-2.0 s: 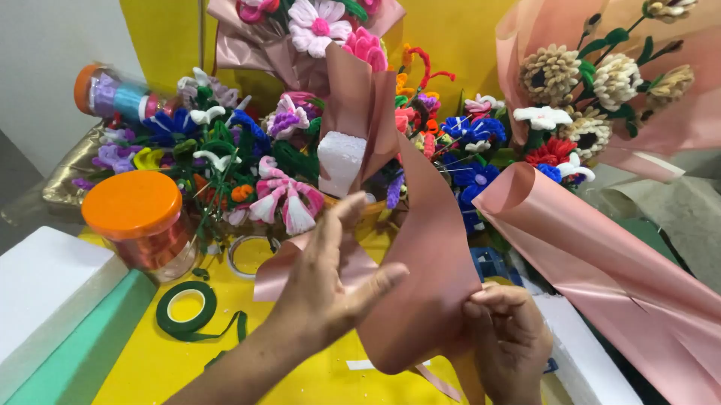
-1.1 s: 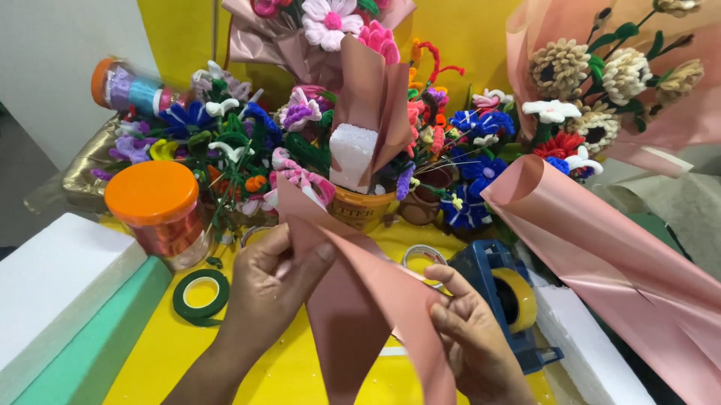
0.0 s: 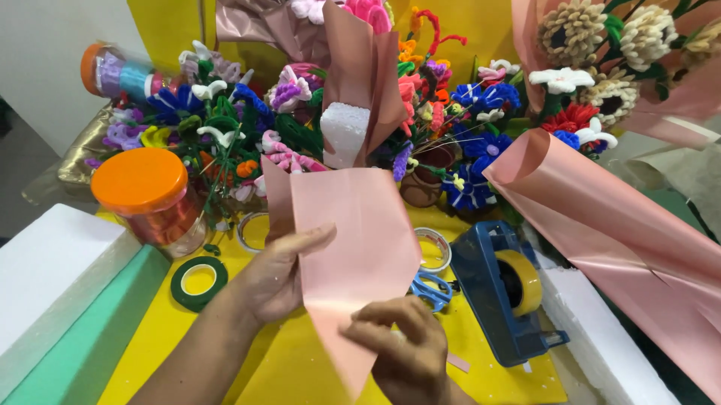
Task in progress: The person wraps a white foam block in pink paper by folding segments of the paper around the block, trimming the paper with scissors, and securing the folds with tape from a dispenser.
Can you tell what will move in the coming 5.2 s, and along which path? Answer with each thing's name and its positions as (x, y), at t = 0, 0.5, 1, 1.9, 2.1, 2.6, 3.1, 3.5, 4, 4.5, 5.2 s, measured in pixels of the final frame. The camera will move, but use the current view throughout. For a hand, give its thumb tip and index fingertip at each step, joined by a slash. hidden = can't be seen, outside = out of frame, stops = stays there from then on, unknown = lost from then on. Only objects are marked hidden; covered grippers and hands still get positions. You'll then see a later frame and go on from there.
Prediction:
pink wrapping paper sheet: (354, 253) (351, 256) (350, 240) (358, 234) (357, 235) (354, 231) (378, 208) (384, 202) (371, 206) (366, 209) (355, 216)
left hand: (332, 230)/(357, 227) (331, 267)/(353, 276) (326, 247)/(352, 247) (366, 281)/(358, 261) (369, 278)/(375, 283) (362, 266)/(367, 265) (375, 287)/(341, 226) (364, 270)/(345, 229) (352, 269)/(346, 257) (362, 288)/(355, 253) (356, 273)/(359, 253)
right hand: (379, 321)/(344, 326) (400, 290)/(382, 276) (399, 292)/(393, 299) (382, 298)/(386, 326) (375, 298)/(380, 338) (379, 289)/(376, 286) (387, 270)/(376, 302) (372, 274)/(361, 284) (362, 275)/(364, 275) (368, 272)/(369, 272) (368, 282)/(366, 273)

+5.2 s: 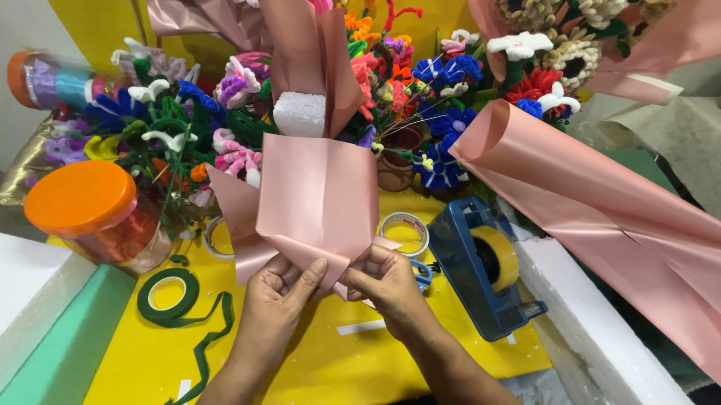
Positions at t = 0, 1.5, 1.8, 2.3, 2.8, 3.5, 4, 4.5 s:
pink wrapping paper sheet: (318, 206) (342, 199) (343, 201) (351, 200) (354, 198) (341, 207) stops
left hand: (323, 265)/(326, 243) (333, 276)/(316, 244) (334, 279)/(322, 250) (330, 279)/(321, 255) (330, 279)/(323, 257) (322, 278)/(314, 265) (325, 280)/(317, 267) (323, 279)/(315, 272)
right hand: (339, 272)/(337, 263) (343, 264)/(343, 247) (343, 263)/(345, 242) (339, 270)/(347, 250) (341, 268)/(353, 239) (556, 297)/(548, 285) (522, 286)/(518, 292) (531, 275)/(528, 289)

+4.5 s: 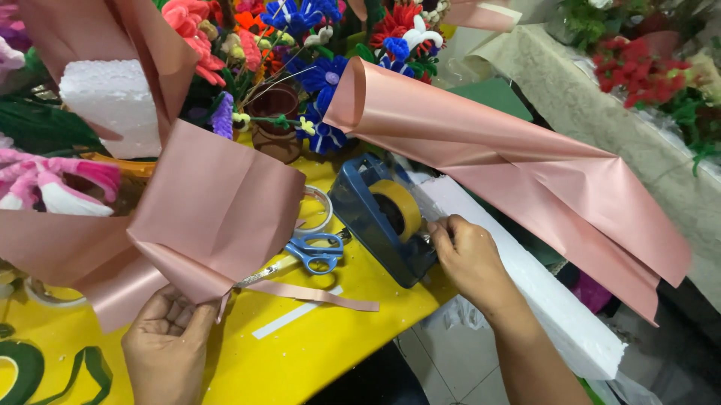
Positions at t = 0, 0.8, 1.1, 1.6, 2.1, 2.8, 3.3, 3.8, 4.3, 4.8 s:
pink wrapping paper sheet: (219, 209) (218, 204) (220, 204) (227, 202) (234, 198) (242, 204) (217, 200) (226, 208) (215, 213) (202, 253)
piece of clear tape: (425, 237) (435, 251) (434, 252) (440, 254) (274, 307) (261, 298) hidden hidden hidden hidden
left hand: (216, 295)/(204, 290) (218, 296)/(206, 287) (220, 294)/(208, 281) (225, 292)/(214, 280) (236, 286)/(226, 275) (259, 295)/(243, 271) (242, 285)/(224, 275) (254, 291)/(238, 288) (220, 312)/(209, 300) (213, 399)/(194, 327)
right hand: (430, 225)/(431, 237) (441, 258)/(436, 262) (439, 258)/(438, 265) (451, 264)/(449, 262) (286, 311)/(304, 235) (265, 285)/(275, 229) (257, 313)/(247, 304) (263, 287)/(259, 279) (253, 316)/(259, 274) (278, 252)/(303, 221)

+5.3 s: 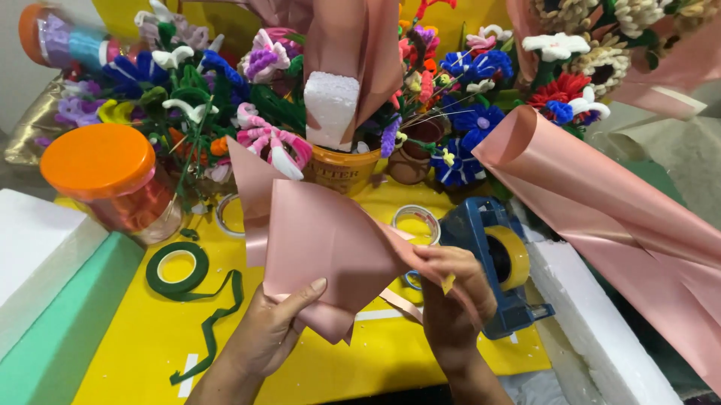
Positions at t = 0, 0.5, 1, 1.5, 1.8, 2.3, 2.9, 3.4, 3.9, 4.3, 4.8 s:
pink wrapping paper sheet: (338, 253) (334, 250) (335, 251) (355, 229) (355, 225) (351, 223) (353, 226) (361, 230) (377, 242) stops
left hand: (324, 282)/(331, 282) (333, 280)/(337, 274) (342, 283)/(346, 287) (371, 309)/(352, 265) (361, 299)/(327, 252) (363, 284)/(310, 246) (366, 290)/(341, 261) (362, 287)/(324, 263) (372, 292)/(339, 267) (384, 293)/(365, 276) (371, 292)/(341, 263)
right hand: (419, 268)/(427, 269) (411, 294)/(392, 266) (387, 288)/(413, 299) (367, 301)/(392, 290) (368, 305)/(395, 302) (398, 301)/(442, 265) (377, 293)/(398, 255) (369, 304)/(382, 266) (398, 249)/(407, 213) (400, 257)/(406, 218) (390, 257)/(410, 218)

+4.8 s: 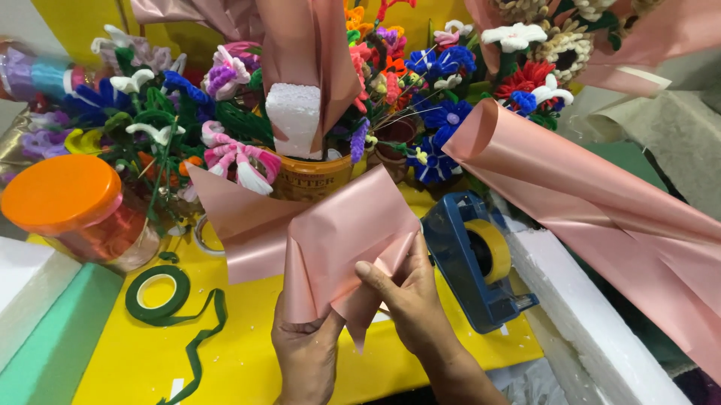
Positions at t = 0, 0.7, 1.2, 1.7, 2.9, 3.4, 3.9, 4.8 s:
pink wrapping paper sheet: (349, 247) (345, 244) (358, 262) (365, 258) (366, 264) (353, 260) (344, 235) (304, 225)
left hand: (348, 299)/(317, 272) (343, 295)/(312, 278) (334, 293)/(317, 311) (326, 300)/(316, 302) (368, 320)/(385, 300) (351, 300)/(359, 273) (356, 288)/(360, 264) (314, 279)/(301, 272)
right hand: (359, 264)/(379, 222) (363, 286)/(359, 257) (373, 281)/(372, 267) (404, 269)/(401, 261) (387, 296)/(392, 293) (382, 304)/(379, 289) (356, 287)/(364, 258) (342, 298)/(367, 293)

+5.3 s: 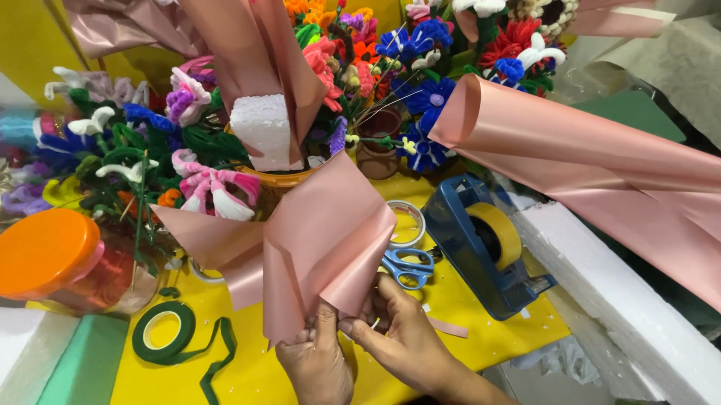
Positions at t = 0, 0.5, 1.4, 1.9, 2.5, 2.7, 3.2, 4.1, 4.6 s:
pink wrapping paper sheet: (324, 242) (307, 248) (308, 250) (327, 246) (326, 247) (326, 246) (330, 245) (327, 232) (331, 235)
piece of clear tape: hidden hidden hidden hidden (535, 275) (534, 287) (538, 290) (378, 292) hidden
left hand: (325, 299)/(321, 305) (338, 296)/(328, 296) (344, 303)/(294, 318) (361, 299)/(306, 314) (356, 301)/(307, 316) (358, 301)/(302, 307) (355, 300)/(308, 309) (370, 280)/(351, 277) (375, 287)/(344, 264)
right hand: (340, 319)/(352, 304) (358, 302)/(352, 303) (544, 273)/(534, 268) (534, 270)/(528, 281) (546, 265)/(555, 298) (548, 288)/(541, 306) (545, 305)/(540, 305) (382, 288)/(406, 247) (382, 285)/(391, 261)

